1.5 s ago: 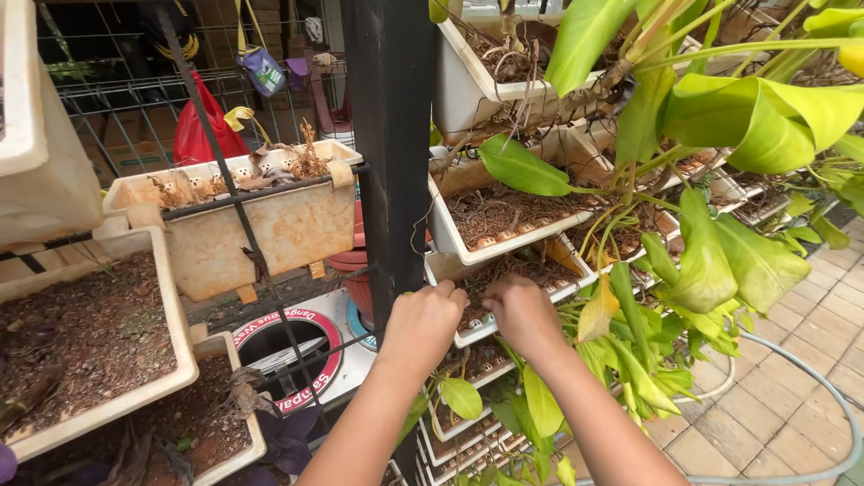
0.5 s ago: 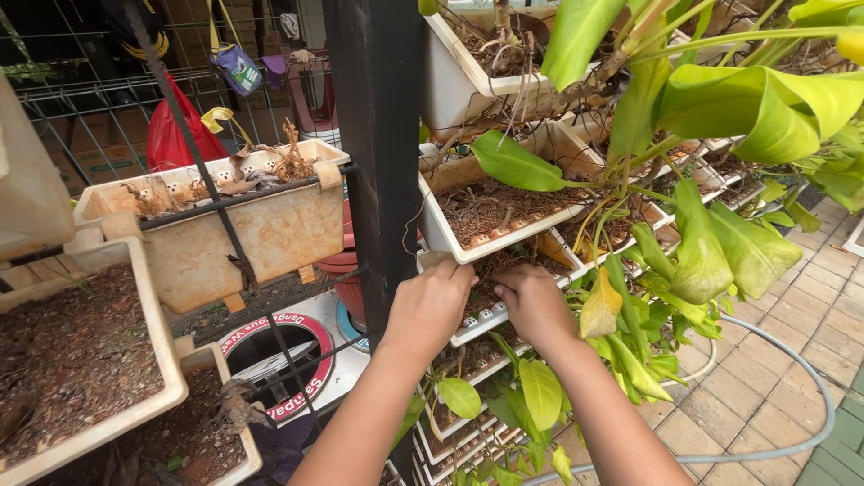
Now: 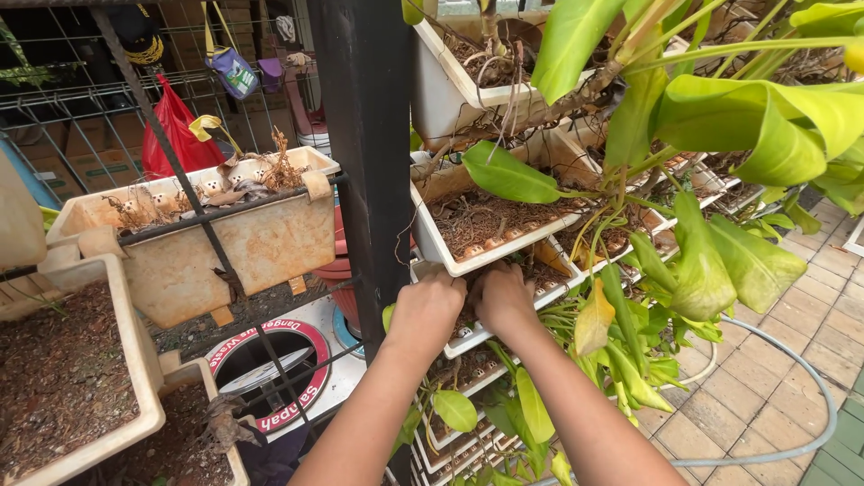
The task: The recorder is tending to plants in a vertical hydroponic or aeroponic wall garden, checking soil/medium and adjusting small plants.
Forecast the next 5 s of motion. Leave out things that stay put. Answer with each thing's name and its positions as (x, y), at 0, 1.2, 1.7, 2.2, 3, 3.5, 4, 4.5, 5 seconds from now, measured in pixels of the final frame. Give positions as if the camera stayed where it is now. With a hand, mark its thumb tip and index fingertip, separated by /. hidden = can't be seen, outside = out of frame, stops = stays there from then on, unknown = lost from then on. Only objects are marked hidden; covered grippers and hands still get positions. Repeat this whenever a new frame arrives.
left hand: (444, 301)/(452, 291) (453, 327)/(479, 292) (477, 311)/(483, 294) (486, 295)/(493, 280) (498, 284)/(509, 251) (486, 274)/(493, 246) (489, 294)/(494, 283) (480, 331)/(501, 305) (460, 333)/(478, 304)
right hand: (481, 304)/(476, 300) (500, 328)/(501, 318) (528, 307)/(525, 288) (509, 296)/(522, 255) (507, 299)/(514, 271) (507, 298)/(512, 272) (506, 309)/(511, 282) (520, 341)/(520, 320) (557, 365)/(554, 349)

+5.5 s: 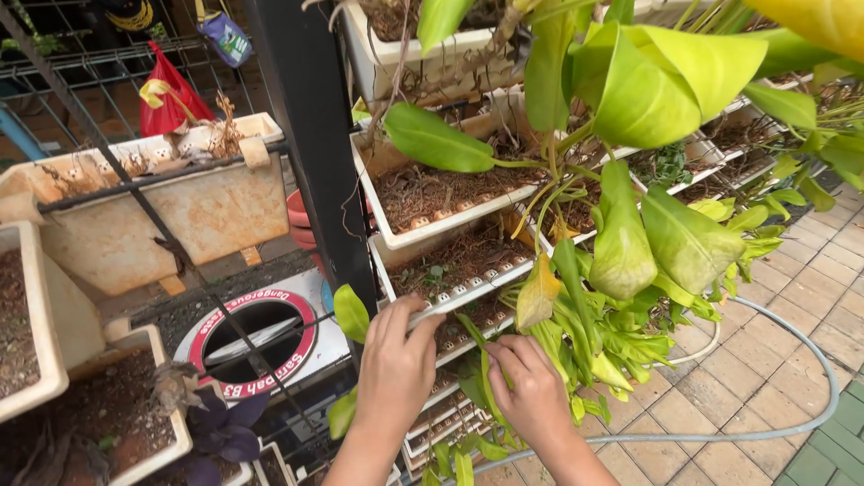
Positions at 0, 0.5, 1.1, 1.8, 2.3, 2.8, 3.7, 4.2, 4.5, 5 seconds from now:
small philodendron sprig with lime-green leaves: (351, 394) (328, 386) (308, 394) (310, 382) (319, 377) (324, 385) (390, 347) stops
left hand: (429, 337)/(437, 317) (385, 394)/(390, 360) (362, 398)/(374, 362) (364, 390)/(374, 359) (374, 386)/(384, 357) (375, 407)/(392, 367) (407, 416)/(412, 393) (416, 398)/(415, 368) (419, 394)/(416, 366) (444, 424)/(448, 398)
right hand: (494, 360)/(490, 347) (441, 378)/(436, 362) (432, 346)/(428, 341) (440, 336)/(442, 332) (444, 344)/(442, 337) (430, 386)/(430, 379) (438, 386)/(433, 374) (437, 367)/(410, 336) (448, 343)/(434, 336) (471, 409)/(461, 401)

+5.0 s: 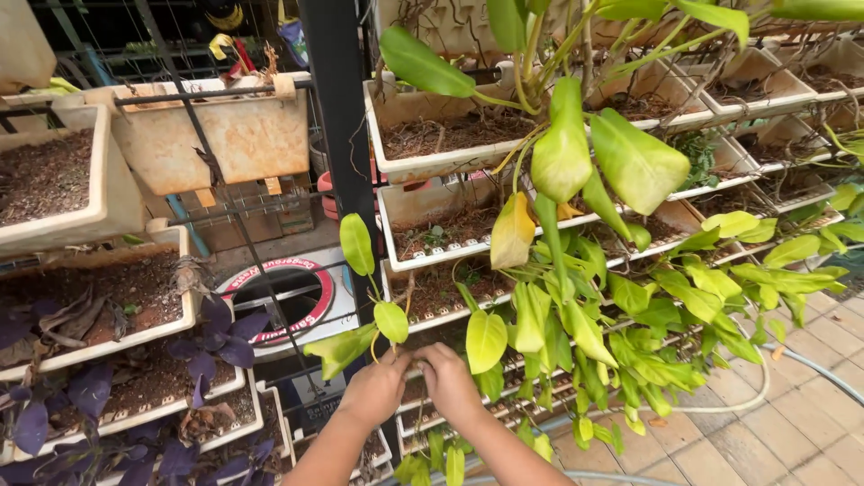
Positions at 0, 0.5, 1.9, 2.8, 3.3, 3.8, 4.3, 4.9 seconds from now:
left hand: (401, 378)/(410, 358) (422, 397)/(427, 362) (665, 424)/(671, 401) (811, 194)/(824, 182) (693, 168)/(712, 152) (739, 164)/(730, 163) outside outside
right hand: (424, 365)/(416, 356) (430, 376)/(429, 361) (708, 436)/(711, 414) (838, 212)/(843, 191) (766, 176)/(768, 167) (800, 164)/(799, 153) outside outside

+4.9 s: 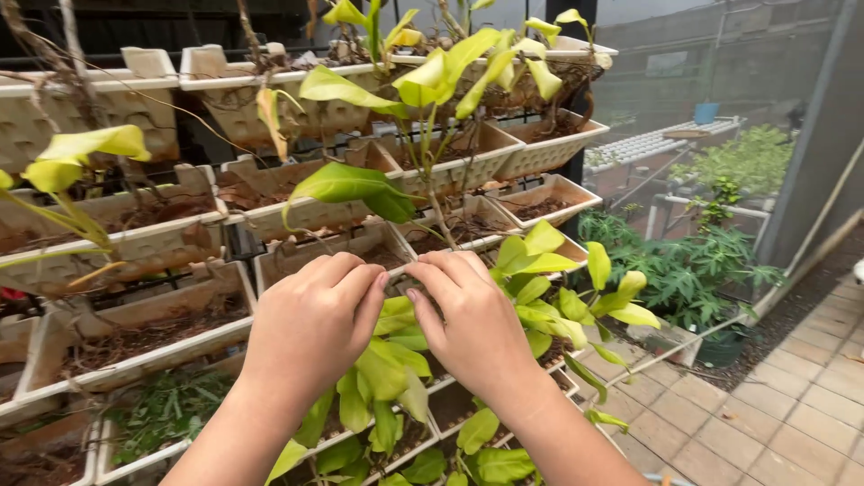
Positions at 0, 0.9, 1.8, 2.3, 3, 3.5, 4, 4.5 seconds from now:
left hand: (381, 280)/(374, 278) outside outside outside outside outside outside outside
right hand: (414, 292)/(410, 271) outside outside outside outside outside outside outside

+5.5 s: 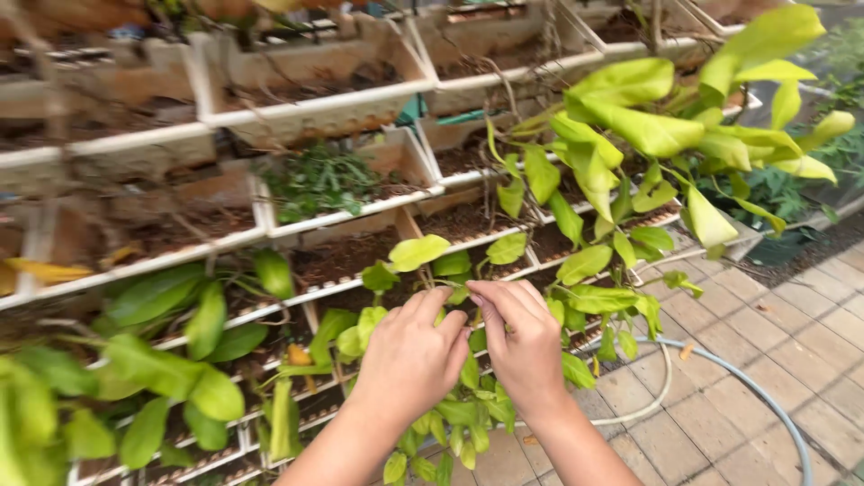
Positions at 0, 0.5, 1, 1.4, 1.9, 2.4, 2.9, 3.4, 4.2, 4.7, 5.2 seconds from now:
left hand: (465, 337)/(457, 319) outside outside outside (222, 478)/(231, 437) (256, 396)/(271, 364) (265, 378)/(274, 349) (280, 380)/(274, 342) (221, 436)/(214, 393) outside outside
right hand: (479, 298)/(474, 282) (361, 410)/(345, 389) outside outside (283, 402)/(286, 396) (297, 357)/(295, 345) (307, 337)/(306, 330) (312, 333)/(300, 324) (217, 410)/(207, 403) outside outside

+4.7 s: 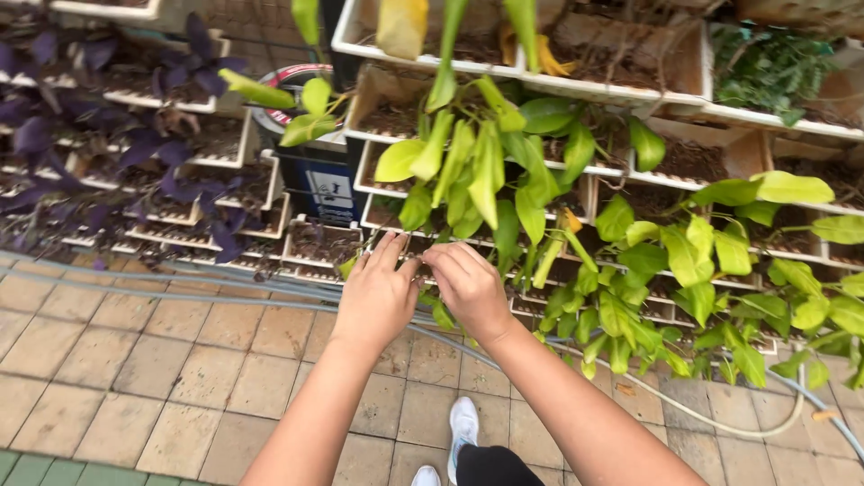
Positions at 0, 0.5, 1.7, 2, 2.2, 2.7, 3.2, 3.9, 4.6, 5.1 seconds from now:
left hand: (416, 281)/(415, 259) (320, 281)/(312, 280) (315, 186)/(321, 178) (340, 189)/(347, 182) (352, 189)/(360, 183) (383, 207)/(426, 206) (396, 197)/(409, 185) (389, 194)/(420, 168) (365, 190)/(394, 163) (340, 164)/(359, 128)
right hand: (433, 265)/(428, 256) (337, 256)/(332, 250) (406, 184)/(406, 151) (407, 214)/(404, 182) (394, 226)/(392, 197) (392, 229)/(394, 204) (414, 223)/(417, 200) (442, 214)/(448, 191) (395, 182)/(398, 173) (343, 141)/(349, 136)

